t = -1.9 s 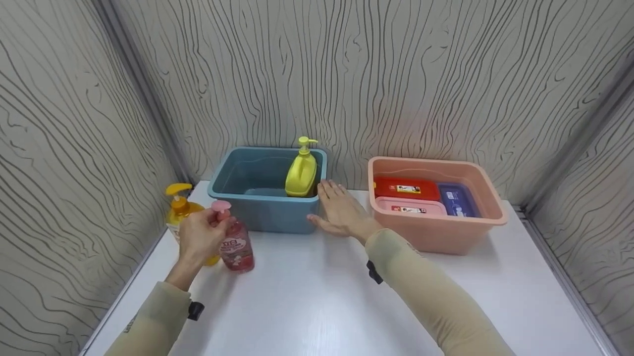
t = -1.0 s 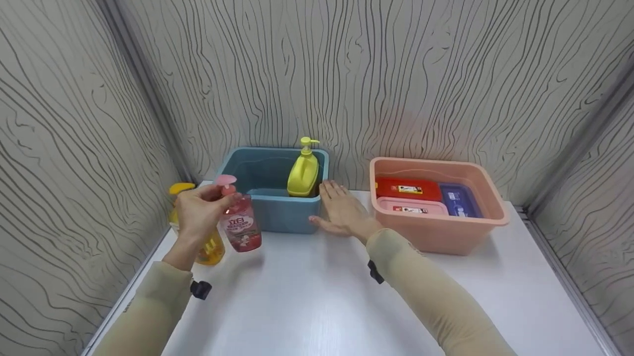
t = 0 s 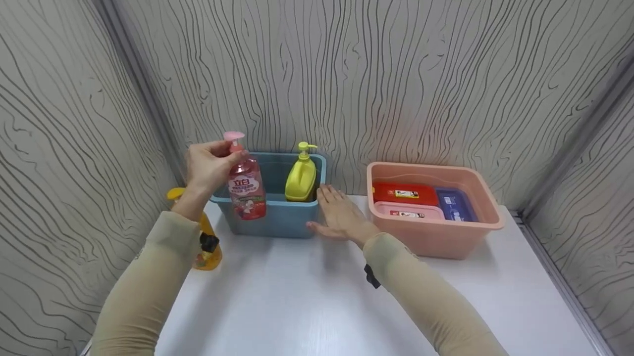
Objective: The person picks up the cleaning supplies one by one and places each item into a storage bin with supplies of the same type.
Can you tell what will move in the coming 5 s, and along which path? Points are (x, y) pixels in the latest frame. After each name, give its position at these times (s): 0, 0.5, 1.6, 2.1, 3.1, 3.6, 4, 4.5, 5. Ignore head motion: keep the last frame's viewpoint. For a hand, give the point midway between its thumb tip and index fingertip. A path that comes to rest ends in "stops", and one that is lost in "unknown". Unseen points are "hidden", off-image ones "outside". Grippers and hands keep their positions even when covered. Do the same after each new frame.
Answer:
pink pump soap bottle: (246, 185) (249, 167) (259, 176) (263, 182) (273, 186) stops
left hand: (247, 155) (250, 136) (261, 154) (269, 166) (282, 179) (283, 183) (283, 187) (281, 188) (272, 188)

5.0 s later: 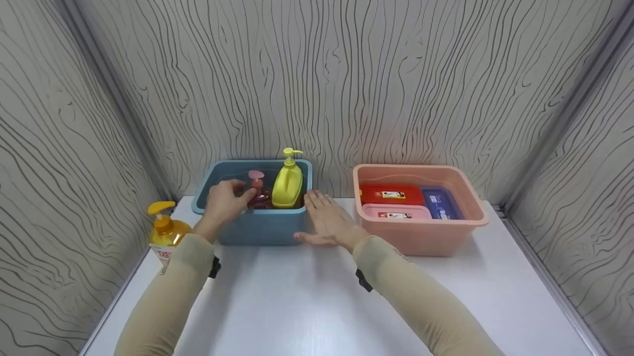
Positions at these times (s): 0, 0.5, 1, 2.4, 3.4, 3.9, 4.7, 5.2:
orange dish soap pump bottle: (169, 240) (169, 240) (169, 240) (169, 240) (169, 240) (180, 250) stops
left hand: (258, 196) (252, 205) (247, 221) (195, 249) (170, 237) (172, 230) (176, 228) (181, 230)

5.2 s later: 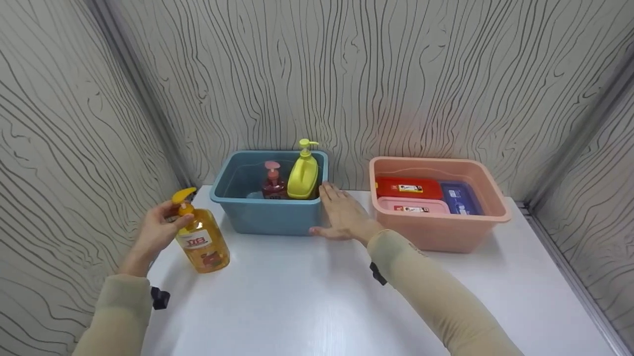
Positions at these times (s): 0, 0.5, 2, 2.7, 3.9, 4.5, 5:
orange dish soap pump bottle: (201, 237) (202, 240) (192, 194) (196, 167) (230, 158) (231, 169) (234, 181)
left hand: (200, 217) (201, 219) (188, 162) (191, 130) (228, 128) (232, 146) (236, 166)

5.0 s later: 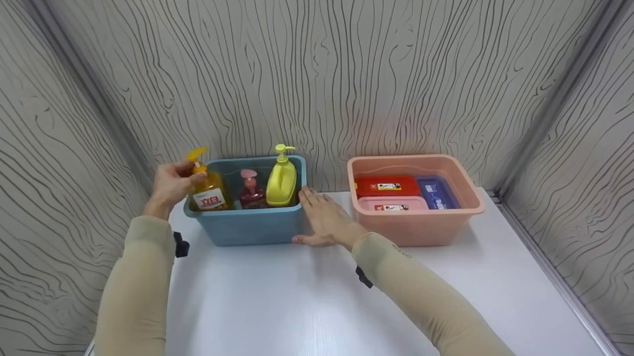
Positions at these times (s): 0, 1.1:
left hand: (210, 177) (222, 188)

